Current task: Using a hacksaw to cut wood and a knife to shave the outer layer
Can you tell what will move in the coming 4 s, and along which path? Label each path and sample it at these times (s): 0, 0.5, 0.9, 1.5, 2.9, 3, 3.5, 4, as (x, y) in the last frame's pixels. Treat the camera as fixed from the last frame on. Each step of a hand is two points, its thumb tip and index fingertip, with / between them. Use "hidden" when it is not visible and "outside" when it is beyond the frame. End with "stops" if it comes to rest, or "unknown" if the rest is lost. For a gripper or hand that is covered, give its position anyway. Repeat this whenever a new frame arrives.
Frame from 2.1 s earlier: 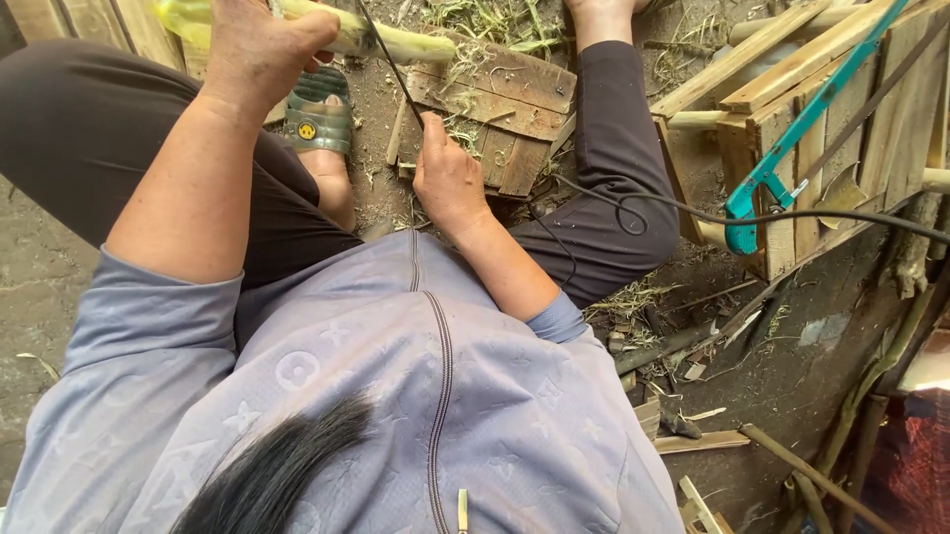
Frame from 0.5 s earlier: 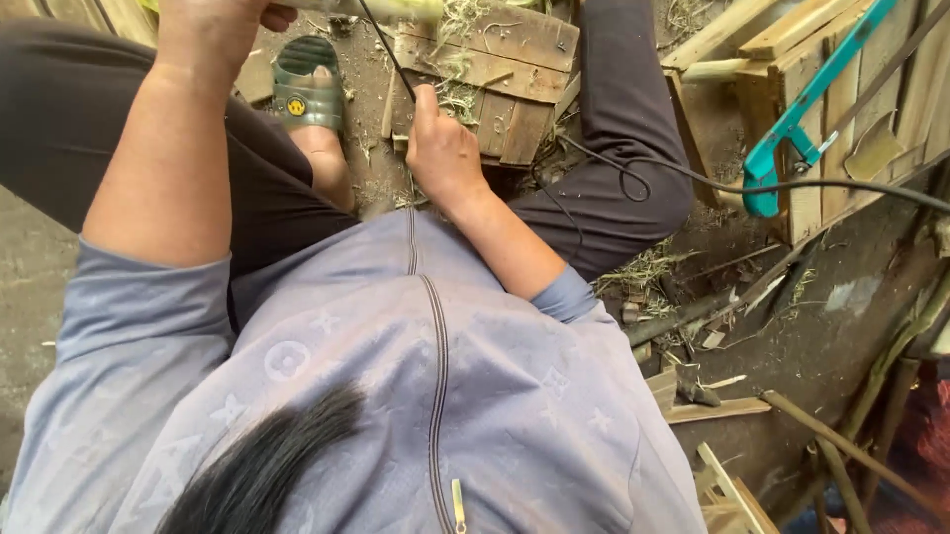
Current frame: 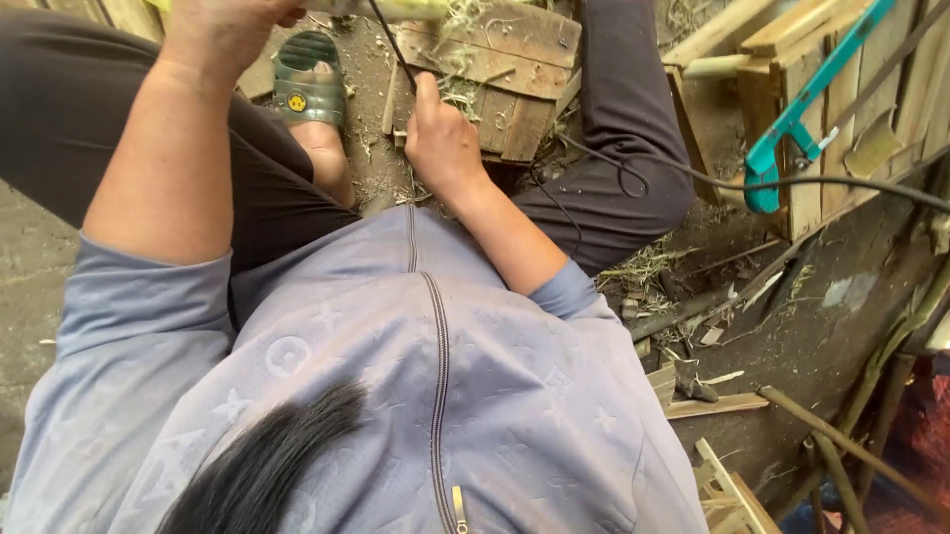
pale peeled wooden stick: (356, 4) (353, 17) (361, 24) (357, 41) (361, 7) (363, 15) (392, 8) (394, 17)
long dark curved knife: (410, 77) (428, 73) (434, 74) (432, 96) (452, 61) (444, 75) (462, 66) (459, 76)
left hand: (309, 19)/(302, 6) (322, 34)/(317, 7) (324, 37)/(310, 3) (321, 43)/outside outside outside (340, 10)/outside (347, 5)/outside
right hand: (426, 124)/(429, 90) (437, 113)/(440, 89) (445, 119)/(447, 86) (446, 126)/(448, 97) (460, 115)/(463, 81) (453, 115)/(459, 82) (466, 104)/(462, 92) (465, 108)/(465, 84)

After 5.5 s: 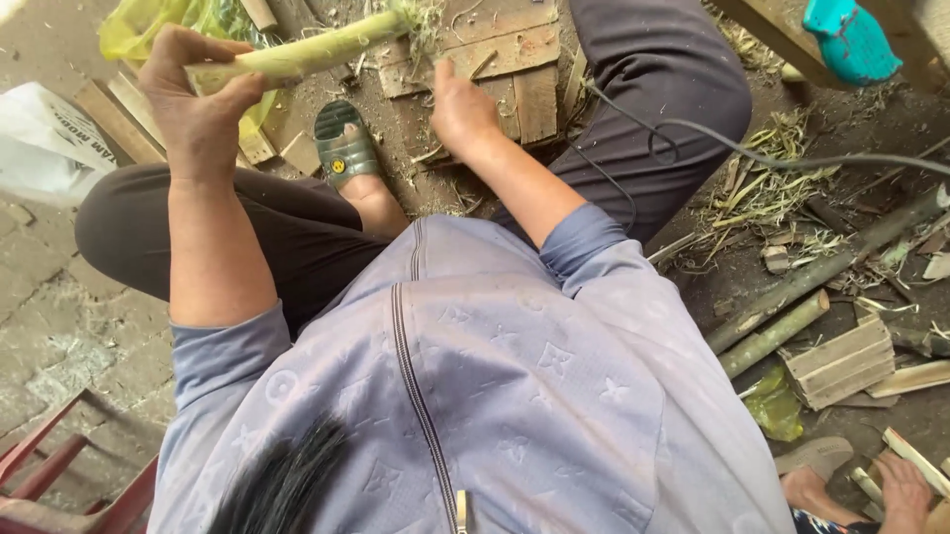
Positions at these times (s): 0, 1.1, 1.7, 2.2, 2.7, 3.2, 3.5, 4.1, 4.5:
pale peeled wooden stick: (307, 56) (292, 57) (312, 96) (331, 134) (321, 121) (307, 128) (294, 128) (304, 127) outside
long dark curved knife: (430, 62) (417, 54) (407, 168) (433, 160) (431, 125) (443, 101) (427, 102) (449, 91) outside
left hand: (257, 80)/(222, 59) (260, 89)/(224, 74) (311, 155)/(301, 124) (328, 126)/(302, 104) (288, 94)/(265, 82) (271, 111)/(243, 89) (266, 118)/(241, 99) (266, 118)/(245, 111) outside
right hand: (446, 96)/(442, 82) (430, 110)/(430, 97) (428, 205)/(417, 181) (448, 189)/(443, 180) (450, 156)/(443, 148) (463, 134)/(459, 119) (450, 137)/(446, 125) (470, 126)/(463, 112) outside

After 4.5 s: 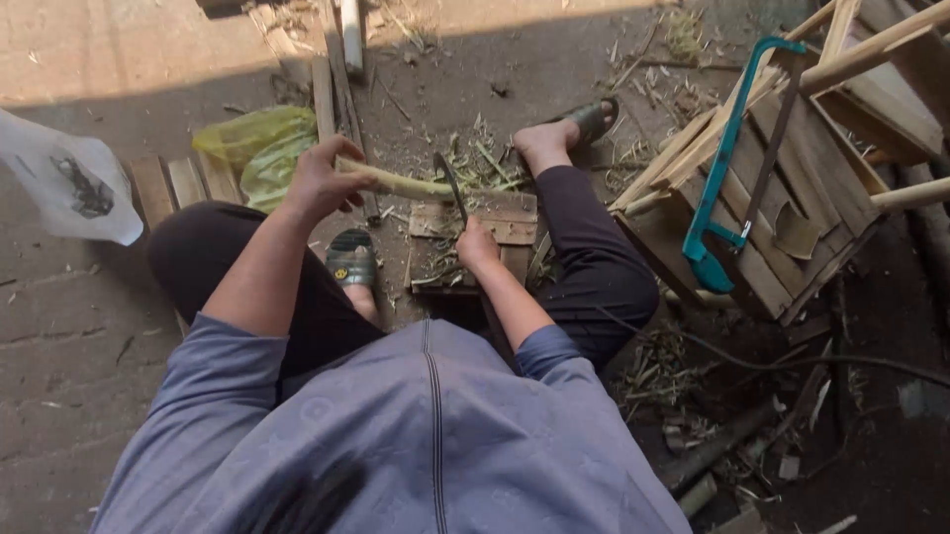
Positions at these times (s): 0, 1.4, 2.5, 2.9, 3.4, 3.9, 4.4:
pale peeled wooden stick: (393, 182) (411, 203) (416, 213) (421, 214) (402, 221) (427, 209) (430, 220)
long dark curved knife: (462, 211) (447, 246) (453, 249) (484, 240) (526, 233) (477, 234) (452, 246)
left hand: (373, 183)/(361, 166) (388, 203)/(376, 197) (394, 211)/(381, 207) (400, 235)/(384, 220) (385, 231)/(378, 215) (401, 219)/(400, 202) (413, 227)/(403, 199)
right hand: (468, 237)/(470, 231) (461, 269)/(459, 252) (443, 228)/(443, 217) (471, 212)/(467, 201) (516, 200)/(514, 188) (468, 236)/(474, 212) (449, 242)/(462, 230)

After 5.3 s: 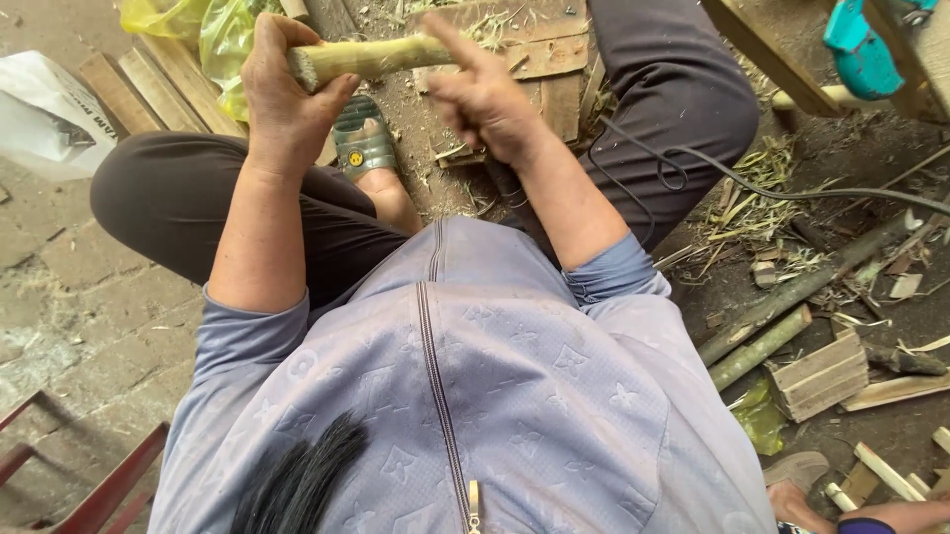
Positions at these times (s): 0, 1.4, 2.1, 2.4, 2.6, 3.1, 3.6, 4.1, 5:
long dark curved knife: (478, 136) (405, 97) (413, 89) (455, 57) (482, 93) (437, 86) (453, 65) (411, 93) (460, 77)
left hand: (349, 79)/(309, 45) (358, 76)/(328, 63) (353, 65)/(324, 59) (350, 71)/(328, 48) (348, 77)/(336, 47) (341, 77)/(314, 52) (334, 76)/(313, 45) (347, 75)/(324, 41) (345, 75)/(331, 47)
right hand: (433, 80)/(435, 12) (399, 105)/(394, 45) (410, 89)/(408, 37) (434, 71)/(435, 20) (477, 114)/(470, 63) (466, 131)/(460, 110) (471, 104)/(469, 94) (444, 123)/(440, 95) (475, 104)/(472, 99)

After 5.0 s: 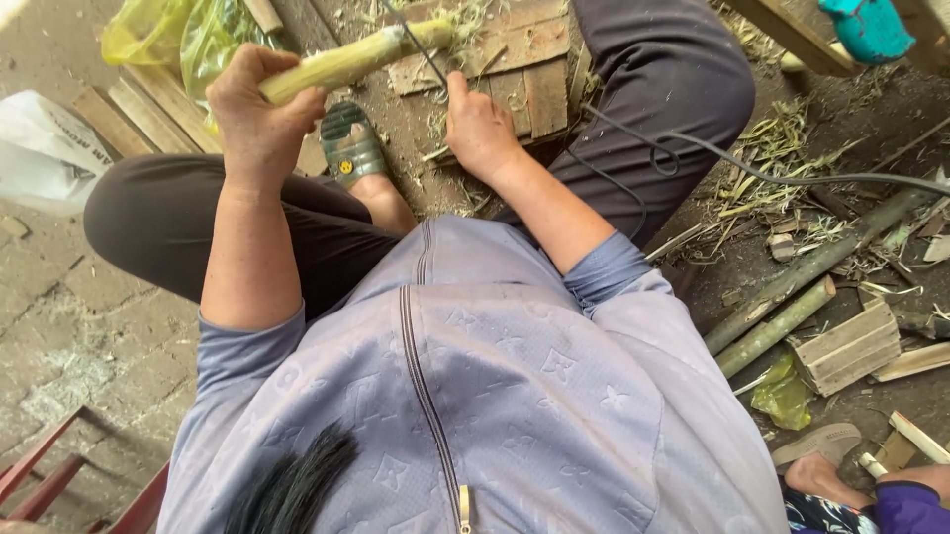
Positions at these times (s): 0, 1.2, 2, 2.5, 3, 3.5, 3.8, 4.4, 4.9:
long dark curved knife: (439, 77) (446, 63) (456, 59) (444, 54) (442, 47) (451, 32) (450, 41) (451, 37) (415, 86)
left hand: (315, 92)/(295, 67) (301, 70)/(284, 53) (308, 76)/(291, 66) (299, 79)/(283, 67) (288, 72)/(268, 58) (291, 72)/(272, 55) (297, 78)/(275, 65) (325, 80)/(308, 72) (327, 116)/(302, 83)
right hand: (459, 103)/(455, 98) (478, 101)/(478, 53) (469, 95)/(466, 69) (468, 91)/(464, 55) (467, 84)/(463, 56) (470, 75)/(469, 56) (468, 74)/(464, 56) (473, 72)/(471, 40) (416, 104)/(409, 58)

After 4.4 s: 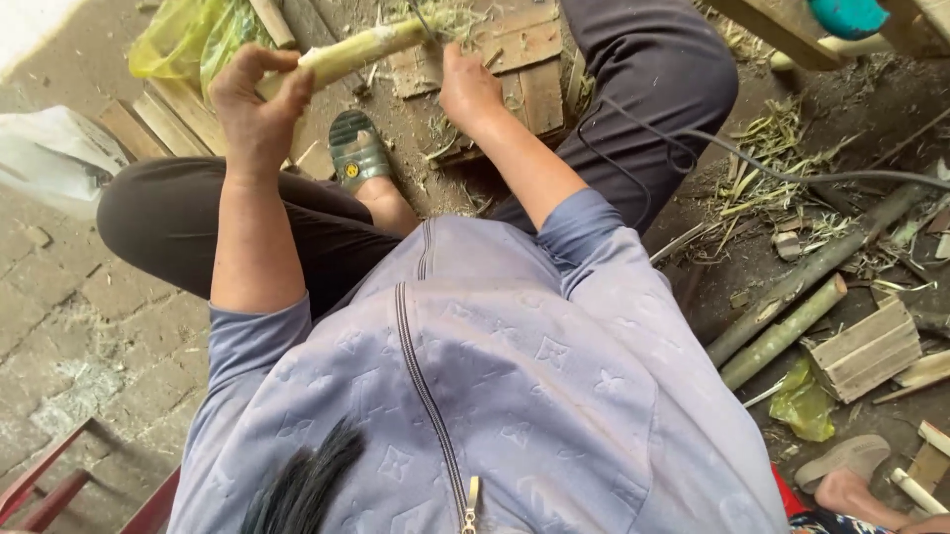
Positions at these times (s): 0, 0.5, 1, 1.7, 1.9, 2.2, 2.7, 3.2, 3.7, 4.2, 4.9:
pale peeled wooden stick: (349, 55) (345, 65) (326, 77) (296, 99) stops
long dark curved knife: (436, 47) (398, 87) (396, 73) (377, 83) (364, 116) (362, 115) (359, 108) (374, 92) (364, 109) (358, 107) (328, 134)
left hand: (312, 80)/(296, 72) (314, 113)/(290, 82) (310, 124)/(284, 96) (303, 146)/(273, 113) (309, 149)/(277, 113) (317, 146)/(281, 112) (319, 146)/(280, 111) (317, 146)/(280, 109) (307, 154)/(279, 110) (309, 152)/(273, 107) (317, 147)/(247, 92)
right hand: (458, 79)/(455, 50) (398, 102)/(393, 62) (385, 85)/(378, 46) (370, 97)/(358, 62) (356, 123)/(350, 93) (354, 126)/(349, 89) (351, 120)/(346, 79) (366, 104)/(356, 64) (351, 121)/(348, 77) (354, 124)/(342, 71) (318, 147)/(310, 93)

